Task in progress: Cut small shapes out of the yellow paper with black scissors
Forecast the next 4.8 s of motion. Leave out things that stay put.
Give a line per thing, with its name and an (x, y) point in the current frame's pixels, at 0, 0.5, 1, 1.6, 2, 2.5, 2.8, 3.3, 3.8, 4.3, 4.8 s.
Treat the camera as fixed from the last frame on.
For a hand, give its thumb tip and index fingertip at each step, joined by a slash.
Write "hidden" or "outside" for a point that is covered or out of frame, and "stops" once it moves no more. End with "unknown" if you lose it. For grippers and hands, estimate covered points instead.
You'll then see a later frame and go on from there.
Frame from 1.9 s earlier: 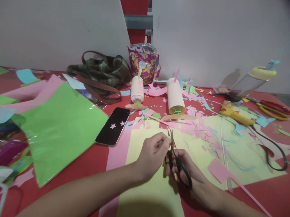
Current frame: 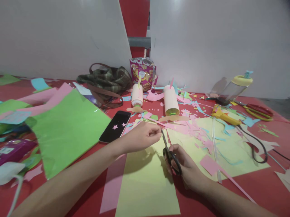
black-handled scissors: (169, 153) (179, 145) (178, 147) (180, 144) (175, 148) (174, 150) (174, 150) (174, 150) (179, 145) stops
small yellow paper piece: (162, 135) (169, 155) (169, 158) (171, 153) (165, 132) (167, 136) (167, 137) (168, 137) (171, 148) (174, 154) (174, 153)
left hand: (159, 135)/(153, 140) (166, 154)/(160, 160) (167, 158)/(162, 165) (170, 153)/(165, 160) (163, 132)/(162, 139) (166, 138)/(164, 146) (166, 138)/(166, 146) (166, 138)/(166, 146) (170, 147)/(166, 155) (172, 155)/(170, 163) (173, 154)/(170, 163)
right hand: (171, 158)/(171, 154) (172, 155)/(181, 147) (171, 158)/(180, 149) (173, 153)/(182, 146) (182, 158)/(176, 149) (175, 158)/(173, 152) (179, 160)/(173, 151) (182, 161)/(175, 151) (175, 155)/(180, 146) stops

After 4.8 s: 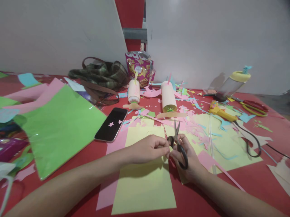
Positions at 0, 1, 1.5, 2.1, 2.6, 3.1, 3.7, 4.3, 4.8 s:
black-handled scissors: (177, 142) (172, 144) (169, 147) (170, 147) (169, 147) (169, 147) (169, 147) (168, 150) (172, 144)
small yellow paper piece: (170, 149) (162, 132) (163, 133) (164, 134) (164, 135) (164, 135) (164, 135) (161, 135) (162, 143)
left hand: (170, 151)/(167, 159) (161, 132)/(157, 140) (162, 135)/(159, 143) (165, 136)/(162, 145) (165, 136)/(165, 146) (165, 136)/(164, 145) (162, 136)/(161, 144) (159, 138)/(155, 144) (160, 144)/(155, 151)
right hand: (172, 152)/(178, 144) (174, 152)/(174, 145) (169, 154)/(170, 147) (168, 154)/(171, 147) (169, 152)/(170, 147) (169, 155)/(171, 148) (170, 156)/(170, 149) (168, 160)/(170, 151) (172, 153)/(175, 146)

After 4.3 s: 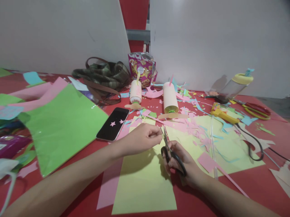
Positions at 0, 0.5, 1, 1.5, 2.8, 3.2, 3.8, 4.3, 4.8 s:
black-handled scissors: (169, 151) (174, 146) (174, 146) (176, 145) (171, 147) stops
small yellow paper piece: (163, 136) (164, 144) (167, 158) (167, 154) (164, 132) (165, 133) stops
left hand: (160, 138)/(156, 145) (161, 145)/(157, 152) (163, 159)/(158, 163) (165, 154)/(163, 160) (163, 133)/(162, 140) (164, 134)/(163, 143) stops
right hand: (170, 161)/(171, 152) (173, 154)/(176, 147) (167, 158)/(176, 148) (168, 154)/(177, 147) (176, 158)/(172, 147) (176, 158)/(171, 147) (171, 157)/(171, 150) stops

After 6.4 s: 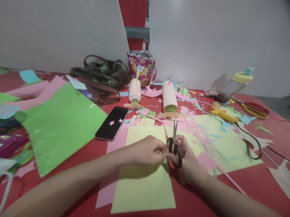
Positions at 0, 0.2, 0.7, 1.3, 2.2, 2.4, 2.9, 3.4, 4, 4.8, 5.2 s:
black-handled scissors: (174, 144) (173, 145) (175, 143) (174, 143) (170, 147) (170, 147) (169, 147) (169, 147) (168, 150) (174, 145) (174, 145)
small yellow paper piece: (166, 155) (165, 157) (167, 154) (167, 142) (164, 133) (164, 133) (164, 133) (163, 133) (161, 135) (166, 158) (166, 155)
left hand: (164, 156)/(159, 162) (164, 157)/(159, 163) (164, 155)/(159, 161) (164, 143)/(160, 150) (162, 134)/(161, 142) (163, 135)/(161, 143) (163, 135)/(160, 143) (162, 135)/(158, 142) (158, 136)/(154, 143) (163, 158)/(159, 166) (163, 155)/(160, 163)
right hand: (168, 155)/(177, 143) (166, 156)/(176, 144) (168, 153)/(178, 144) (170, 152)/(176, 144) (176, 158)/(171, 149) (174, 157)/(172, 149) (171, 156)/(171, 150) (174, 159)/(171, 151) (170, 158)/(170, 152) (167, 155)/(175, 147) (167, 155)/(176, 146)

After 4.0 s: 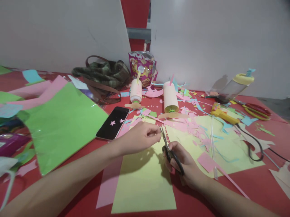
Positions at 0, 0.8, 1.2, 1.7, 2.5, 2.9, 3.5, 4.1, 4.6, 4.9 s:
black-handled scissors: (169, 151) (174, 146) (175, 146) (176, 144) (171, 146) (170, 148) stops
small yellow paper piece: (162, 135) (167, 159) (167, 156) (168, 155) (164, 128) (165, 133) stops
left hand: (159, 137)/(155, 144) (164, 159)/(160, 166) (164, 155)/(161, 163) (165, 156)/(161, 163) (163, 129)/(162, 137) (164, 134)/(162, 142) (165, 135)/(164, 145) (165, 136)/(164, 145) (164, 136)/(164, 145) (163, 135)/(162, 144)
right hand: (171, 159)/(171, 153) (168, 156)/(176, 147) (168, 156)/(177, 147) (170, 154)/(179, 146) (181, 159)/(173, 147) (180, 165)/(172, 148) (174, 164)/(172, 149) (173, 161)/(172, 150) (171, 158)/(172, 151) (173, 158)/(172, 152)

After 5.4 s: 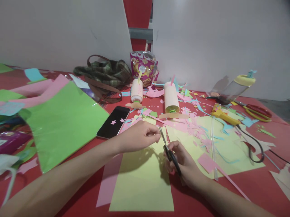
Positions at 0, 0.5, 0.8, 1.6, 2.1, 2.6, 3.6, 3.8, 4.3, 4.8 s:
black-handled scissors: (168, 151) (175, 145) (175, 146) (176, 144) (172, 149) (171, 150) (171, 151) stops
small yellow paper piece: (161, 135) (167, 157) (167, 156) (168, 151) (164, 131) (165, 133) (166, 135) stops
left hand: (158, 138)/(155, 146) (164, 157)/(159, 166) (163, 156)/(160, 165) (163, 153)/(158, 158) (162, 132)/(160, 140) (164, 134)/(160, 143) (165, 137)/(164, 148) (166, 137)/(163, 149) (165, 139)/(164, 151) (166, 139)/(164, 152)
right hand: (167, 162)/(172, 151) (169, 157)/(177, 146) (168, 157)/(178, 147) (170, 154)/(179, 145) (176, 162)/(174, 149) (176, 165)/(172, 150) (176, 163)/(171, 152) (177, 162)/(171, 154) (178, 164)/(169, 158) (179, 165)/(169, 159)

